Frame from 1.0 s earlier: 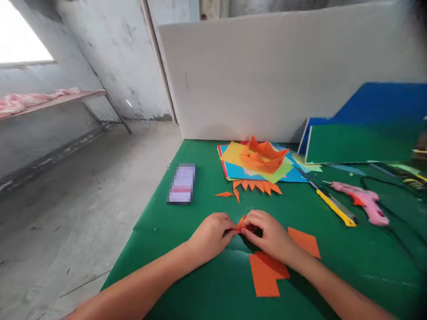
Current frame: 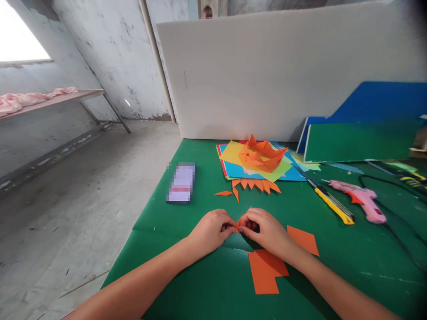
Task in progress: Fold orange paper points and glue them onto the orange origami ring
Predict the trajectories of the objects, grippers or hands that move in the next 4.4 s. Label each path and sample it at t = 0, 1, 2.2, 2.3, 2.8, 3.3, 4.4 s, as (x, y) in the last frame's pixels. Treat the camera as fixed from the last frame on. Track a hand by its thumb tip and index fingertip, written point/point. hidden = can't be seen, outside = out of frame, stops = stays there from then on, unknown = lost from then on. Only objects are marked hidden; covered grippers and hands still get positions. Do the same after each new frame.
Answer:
left hand: (233, 228)/(237, 231) (232, 229)/(238, 230) (235, 230)/(238, 230) (235, 230)/(239, 229) (238, 229)/(243, 223) (235, 229)/(244, 218) (248, 245)/(240, 238)
right hand: (240, 225)/(244, 231) (241, 226)/(244, 231) (247, 225)/(248, 227) (248, 225)/(250, 227) (250, 230)/(235, 236) (260, 224)/(256, 237) (245, 225)/(245, 219)

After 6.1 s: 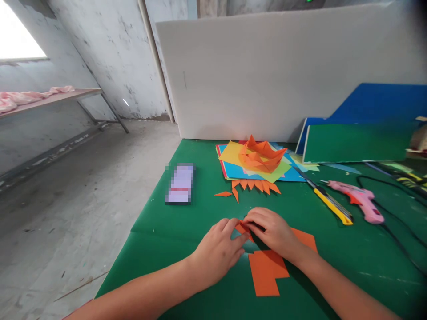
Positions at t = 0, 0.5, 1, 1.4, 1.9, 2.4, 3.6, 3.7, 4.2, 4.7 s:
left hand: (243, 250)/(249, 236) (244, 249)/(249, 235) (244, 250)/(247, 236) (245, 250)/(247, 236) (244, 250)/(248, 235) (243, 252)/(249, 236) (227, 231)/(244, 226) (228, 230)/(242, 228) (230, 231)/(240, 235) (231, 231)/(240, 235)
right hand: (247, 222)/(245, 228) (247, 221)/(243, 227) (248, 222)/(243, 228) (249, 223)/(243, 227) (249, 225)/(244, 230) (252, 226)/(242, 227) (254, 222)/(244, 228) (254, 221)/(244, 227) (249, 236)/(244, 236) (247, 232)/(244, 235)

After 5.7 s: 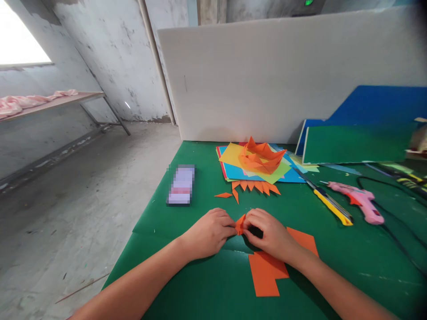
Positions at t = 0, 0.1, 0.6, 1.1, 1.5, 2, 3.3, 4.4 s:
small folded orange paper: (240, 226) (240, 226) (240, 225) (240, 225) (239, 225) (240, 226) (246, 234) (244, 233)
left hand: (231, 235)/(240, 237) (232, 235)/(241, 237) (232, 235)/(242, 236) (234, 239)/(241, 239) (232, 237)/(239, 240) (231, 238)/(241, 239) (238, 245)/(244, 236) (237, 244)/(242, 237)

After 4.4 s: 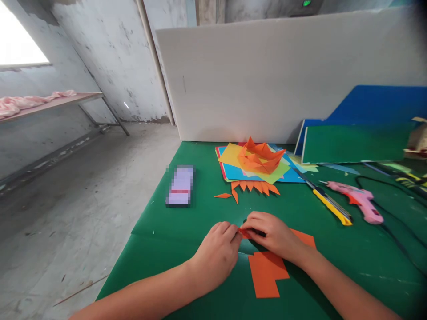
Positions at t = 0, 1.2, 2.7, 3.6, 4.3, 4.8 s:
left hand: (236, 245)/(242, 238) (236, 246)/(241, 239) (233, 240)/(239, 235) (235, 244)/(239, 244) (232, 238)/(244, 241) (232, 239)/(244, 241)
right hand: (246, 231)/(242, 234) (248, 233)/(245, 237) (252, 238)/(247, 237) (249, 233)/(241, 233) (247, 231)/(245, 235) (247, 229)/(245, 232)

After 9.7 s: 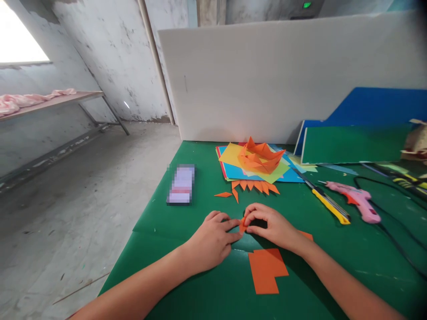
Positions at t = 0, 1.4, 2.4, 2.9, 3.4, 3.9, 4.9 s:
left hand: (232, 242)/(245, 238) (233, 244)/(247, 233) (230, 246)/(244, 236) (228, 245)/(244, 238) (231, 230)/(237, 229) (238, 223)/(239, 225) (241, 216)/(236, 224)

